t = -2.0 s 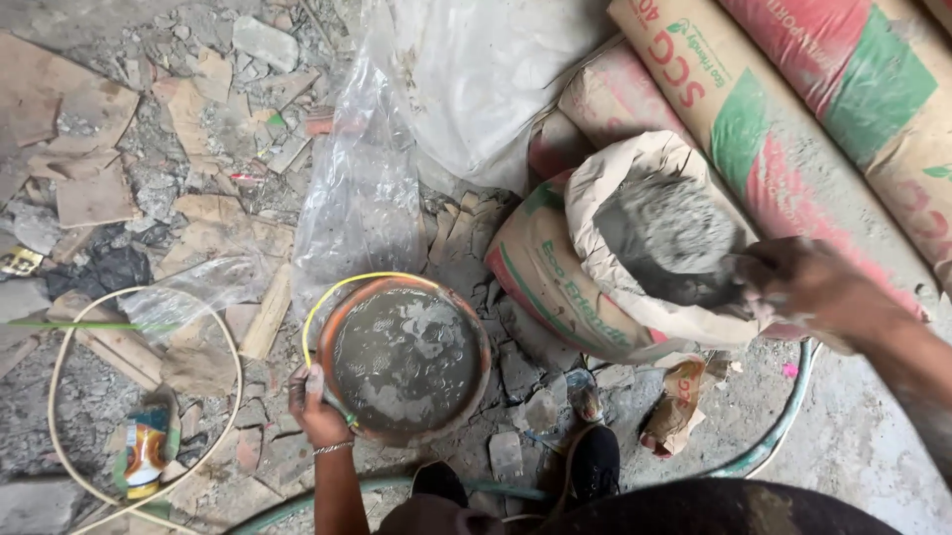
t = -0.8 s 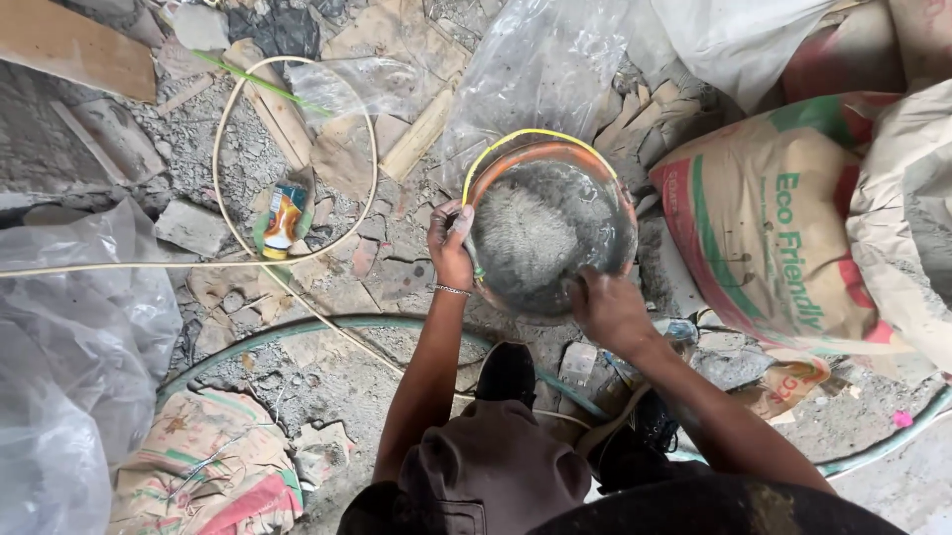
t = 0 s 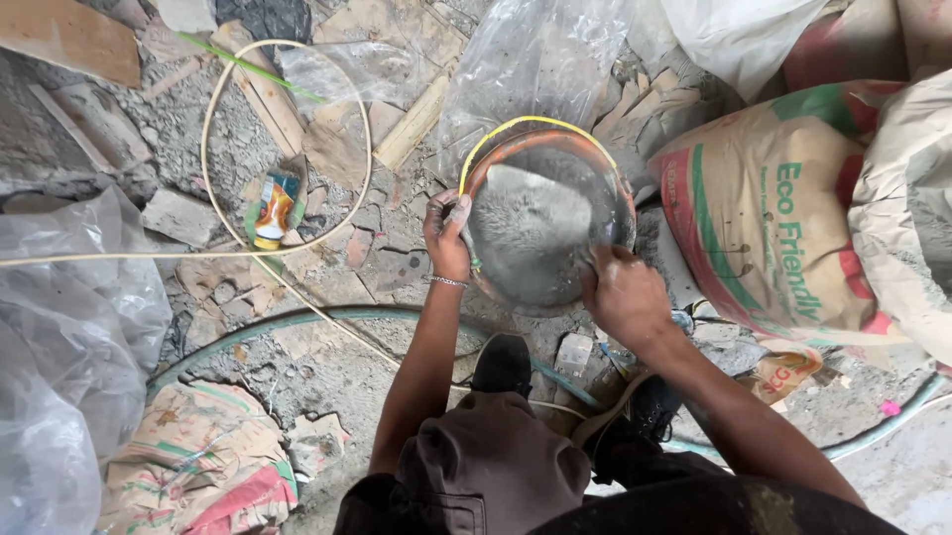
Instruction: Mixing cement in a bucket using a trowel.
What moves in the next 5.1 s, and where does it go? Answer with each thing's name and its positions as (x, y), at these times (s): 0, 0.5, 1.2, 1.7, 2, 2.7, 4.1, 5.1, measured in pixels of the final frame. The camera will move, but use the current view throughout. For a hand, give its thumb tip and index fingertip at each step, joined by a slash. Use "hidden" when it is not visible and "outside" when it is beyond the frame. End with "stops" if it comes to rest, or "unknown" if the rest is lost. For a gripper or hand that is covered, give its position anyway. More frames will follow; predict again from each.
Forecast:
metal trowel with wooden handle: (550, 220) (576, 191) outside outside (936, 220) (887, 203) (586, 222) (555, 238)
left hand: (463, 199)/(459, 191) (466, 197)/(461, 187) (452, 199)/(453, 187) (463, 192)/(465, 181) (460, 196)/(459, 184) (440, 189)/(443, 179) (461, 171)/(464, 164) (461, 172)/(464, 169)
right hand: (582, 269)/(589, 257) (605, 259)/(618, 247) outside (924, 240)/(926, 235) (809, 229)/(813, 216) (913, 251)/(893, 214) (591, 268)/(595, 272) (582, 284)/(566, 269)

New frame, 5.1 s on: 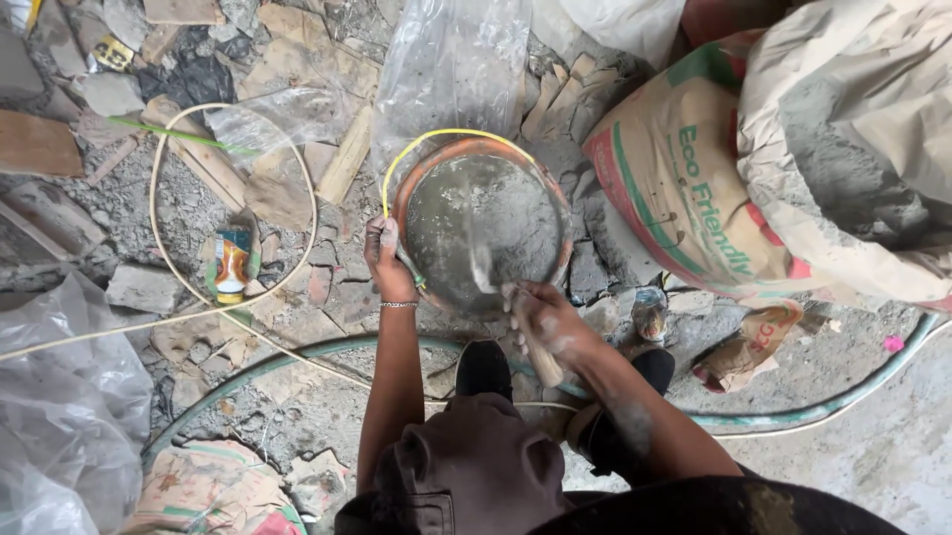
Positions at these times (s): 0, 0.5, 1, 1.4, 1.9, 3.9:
metal trowel with wooden handle: (483, 267) (856, 200) (857, 157) hidden hidden hidden
left hand: (388, 223)/(392, 218) (389, 228)/(387, 219) (383, 229)/(387, 222) (402, 236)/(402, 223) (407, 235)/(408, 223) (400, 239)/(399, 230)
right hand: (515, 306)/(502, 295) (884, 280)/(875, 285) (839, 164)/(846, 175) (793, 171)/(793, 176) (775, 189)/(766, 184) unknown

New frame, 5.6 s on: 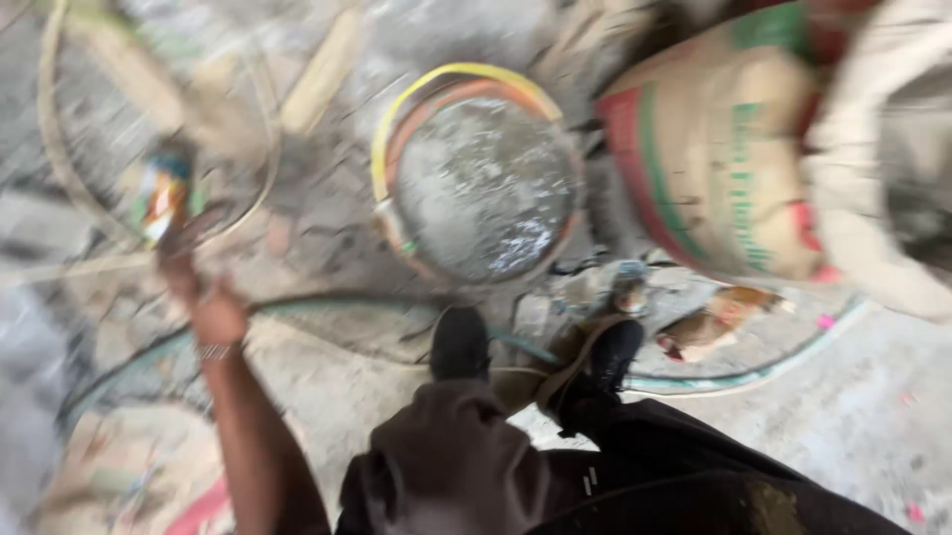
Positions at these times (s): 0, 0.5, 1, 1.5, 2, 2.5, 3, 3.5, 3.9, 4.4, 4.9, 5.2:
metal trowel with wooden handle: hidden hidden hidden hidden (838, 119) (902, 87) (469, 177) (451, 176) (452, 171) (468, 192) (428, 247) (467, 211)
left hand: (221, 262)/(204, 225) (231, 259)/(257, 210) (372, 244)/(346, 225) (376, 224)/(357, 223) (381, 220)/(351, 207) (382, 219)/(355, 202) (382, 210)/(362, 205) (382, 216)/(362, 215) (382, 219)/(355, 205) (382, 236)/(361, 202) (373, 236)/(349, 208) (373, 236)/(346, 206)

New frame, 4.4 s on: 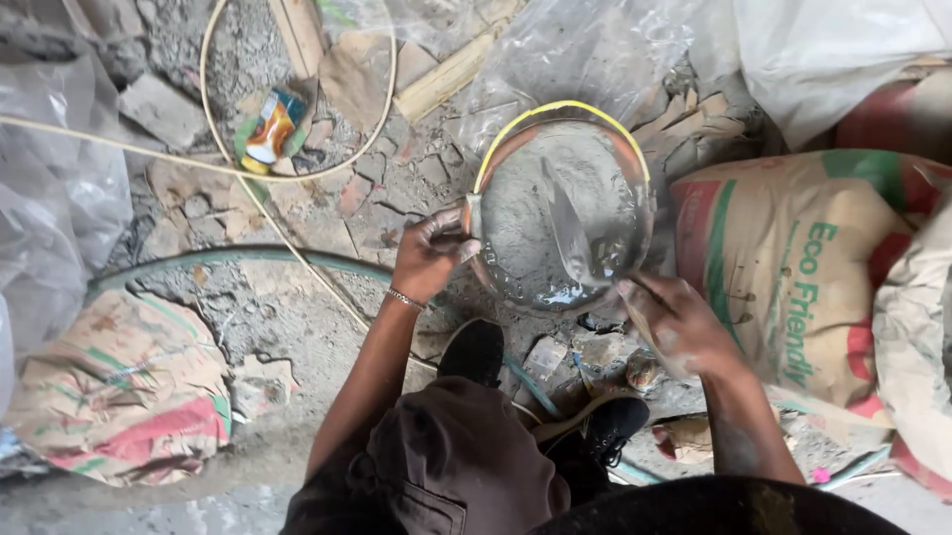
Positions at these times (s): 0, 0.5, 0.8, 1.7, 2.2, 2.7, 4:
metal trowel with wooden handle: (576, 241) (512, 273) (559, 256) (586, 250) (598, 248) (557, 235) (540, 279)
right hand: (629, 297)/(608, 296) (611, 358)/(574, 310) (619, 350)/(598, 305) (590, 289)/(570, 309) (597, 301)/(577, 319) (579, 295)/(563, 297) (595, 311)/(591, 304)

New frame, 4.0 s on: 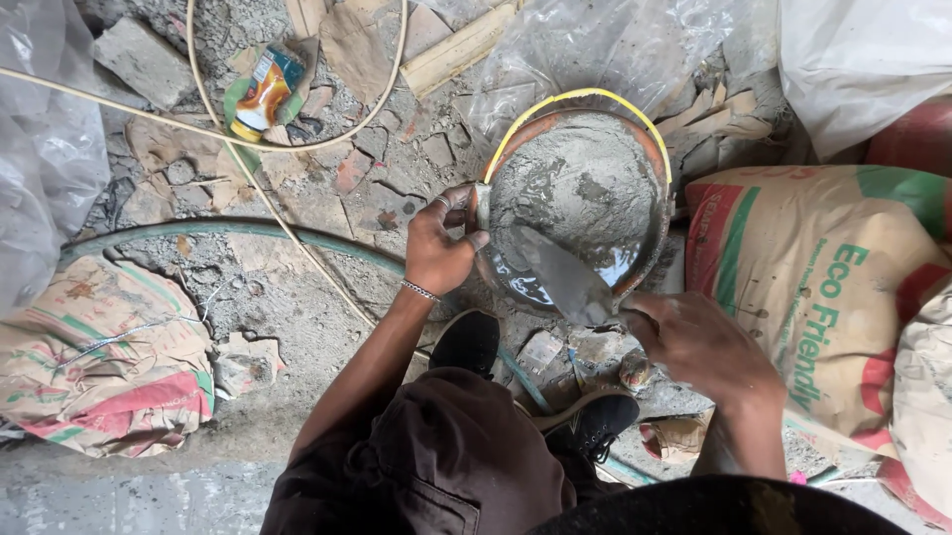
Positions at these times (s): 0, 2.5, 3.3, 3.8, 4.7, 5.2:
metal trowel with wooden handle: (562, 278) hidden outside (919, 330) (612, 241) (603, 248)
left hand: (483, 237)/(477, 191) (485, 242)/(476, 195) (510, 244)/(509, 198) (496, 245)/(489, 203) (496, 267)/(485, 252) (474, 254)/(461, 237)

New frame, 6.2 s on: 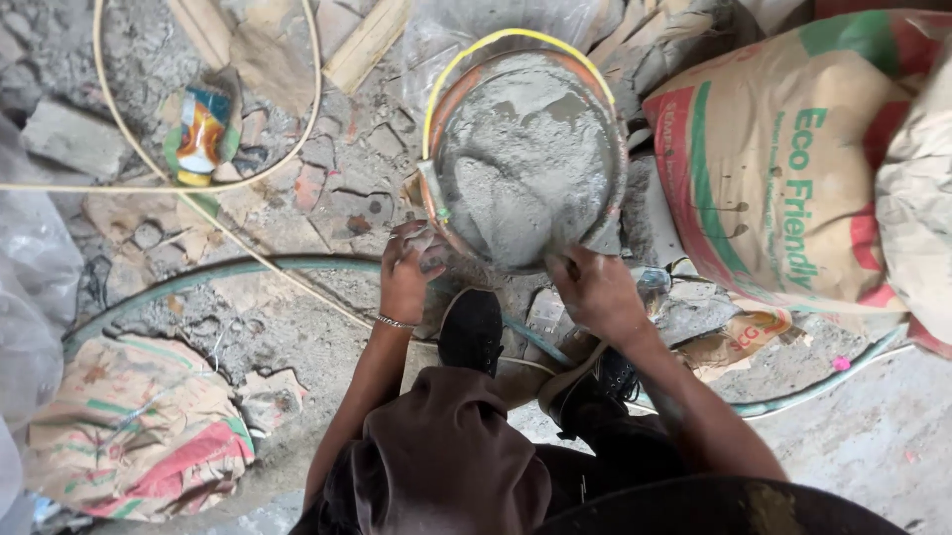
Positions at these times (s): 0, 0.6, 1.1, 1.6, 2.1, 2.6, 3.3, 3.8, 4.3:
metal trowel with wooden handle: (515, 215) (553, 214) (505, 245) (559, 238) (571, 244) (548, 218) (518, 240) (505, 245) (536, 288)
left hand: (427, 237)/(423, 224) (387, 219)/(394, 196) (387, 215)/(393, 191) (386, 216)/(398, 193) (386, 215)/(392, 195) (358, 214)/(363, 192) (350, 203)/(355, 189) stops
right hand: (557, 261)/(561, 260) (579, 274)/(576, 279) (546, 308)/(526, 313) (564, 304)/(548, 329) (566, 305)/(552, 330) (537, 275)/(522, 296) (552, 305)/(542, 305) (559, 291)/(548, 299) (606, 307)/(602, 299)

